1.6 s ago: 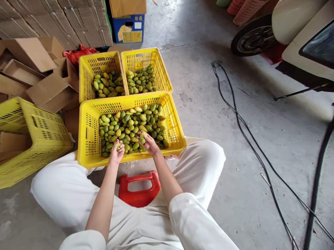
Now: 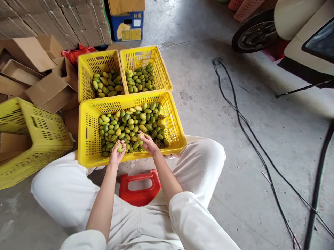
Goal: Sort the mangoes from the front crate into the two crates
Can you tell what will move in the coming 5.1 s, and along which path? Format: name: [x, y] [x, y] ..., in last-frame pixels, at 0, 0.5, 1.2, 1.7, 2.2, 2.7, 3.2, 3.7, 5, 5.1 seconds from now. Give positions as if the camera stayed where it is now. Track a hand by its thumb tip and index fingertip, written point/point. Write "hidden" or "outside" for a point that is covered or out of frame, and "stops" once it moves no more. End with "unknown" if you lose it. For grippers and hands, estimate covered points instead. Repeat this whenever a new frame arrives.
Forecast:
small green mango: [141, 140] [147, 139] [146, 140] [145, 138] [146, 136] [149, 141] [146, 136] [147, 139] stops
left hand: [122, 141]/[119, 143] [120, 141]/[122, 138] [115, 139]/[117, 137] [117, 138]/[118, 141] [123, 141]/[121, 139] [120, 141]/[122, 137] [121, 142]/[118, 141] [123, 141]/[124, 140] [121, 139]/[121, 142] [119, 139]/[118, 142]
right hand: [139, 137]/[139, 132] [148, 132]/[147, 132] [144, 133]/[146, 132] [145, 131]/[147, 131] [150, 132]/[148, 127] [146, 132]/[147, 133] [147, 132]/[147, 130] [145, 130]/[145, 131] [144, 132]/[147, 134] [144, 133]/[147, 134]

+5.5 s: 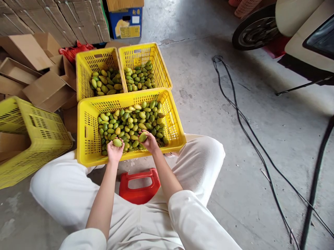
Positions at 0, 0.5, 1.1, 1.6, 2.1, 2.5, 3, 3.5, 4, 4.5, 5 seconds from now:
left hand: [114, 138]/[115, 138] [117, 138]/[115, 140] [119, 137]/[118, 141] [117, 137]/[118, 141] [120, 138]/[119, 141] [121, 139]/[119, 141] [120, 138]/[119, 140] [116, 139]/[118, 137] [120, 139]/[117, 139] [120, 138]/[120, 138] [116, 138]/[116, 136]

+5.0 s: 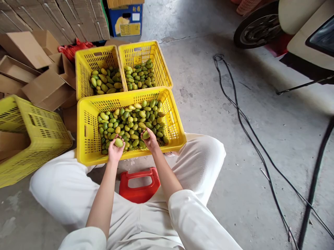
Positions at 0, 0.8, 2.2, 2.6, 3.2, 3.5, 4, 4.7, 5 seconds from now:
small yellow-green mango: [118, 142] [123, 148] [116, 142] [118, 139] [118, 142] [118, 140] [114, 141] [115, 141] [117, 141]
small green mango: [146, 135] [145, 143] [150, 135] [148, 134] [149, 134] [146, 136] [145, 132] [145, 135] [143, 138]
left hand: [116, 137]/[116, 135] [125, 140]/[122, 142] [112, 135]/[117, 137] [115, 135]/[118, 136] [116, 138]/[118, 137] [114, 135]/[116, 134] [111, 136]/[116, 134] [109, 137]/[117, 136] [112, 138]/[117, 137]
right hand: [145, 128]/[147, 129] [140, 133]/[142, 134] [150, 126]/[147, 130] [147, 125]/[146, 129] [150, 125]/[147, 130] [146, 127]/[144, 131] [146, 127]/[147, 130] [147, 128]/[141, 130] [142, 129]/[139, 133]

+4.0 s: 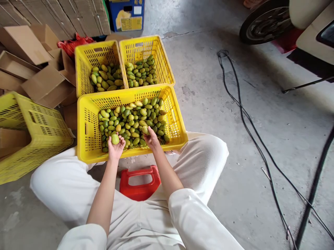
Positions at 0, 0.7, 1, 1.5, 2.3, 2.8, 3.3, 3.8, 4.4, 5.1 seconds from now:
small yellow-green mango: [115, 139] [116, 139] [118, 139] [116, 138] [122, 138] [116, 139] [118, 141] [119, 140] [119, 137] [121, 139]
left hand: [111, 134]/[117, 132] [110, 135]/[117, 134] [112, 136]/[117, 135] [112, 136]/[117, 134] [121, 135]/[122, 134] [111, 133]/[116, 136] [115, 135]/[118, 136] [119, 134]/[119, 137] [114, 133]/[120, 135] [117, 137]/[119, 133]
right hand: [146, 125]/[148, 129] [148, 126]/[142, 128] [143, 127]/[139, 131] [142, 126]/[143, 132] [145, 125]/[144, 128] [145, 126]/[145, 127] [145, 128]/[145, 128] [147, 126]/[143, 127] [148, 125]/[147, 127] [142, 128]/[142, 127]

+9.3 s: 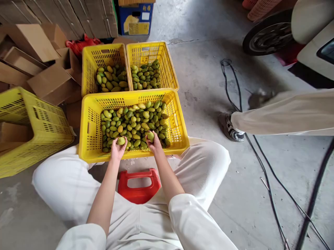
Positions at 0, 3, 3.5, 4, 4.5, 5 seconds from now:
left hand: [117, 137]/[118, 136] [128, 136]/[128, 134] [121, 134]/[122, 135] [124, 134]/[123, 135] [123, 136]/[123, 134] [122, 135]/[120, 138]
right hand: [151, 128]/[150, 131] [144, 130]/[145, 131] [148, 129]/[149, 132] unknown

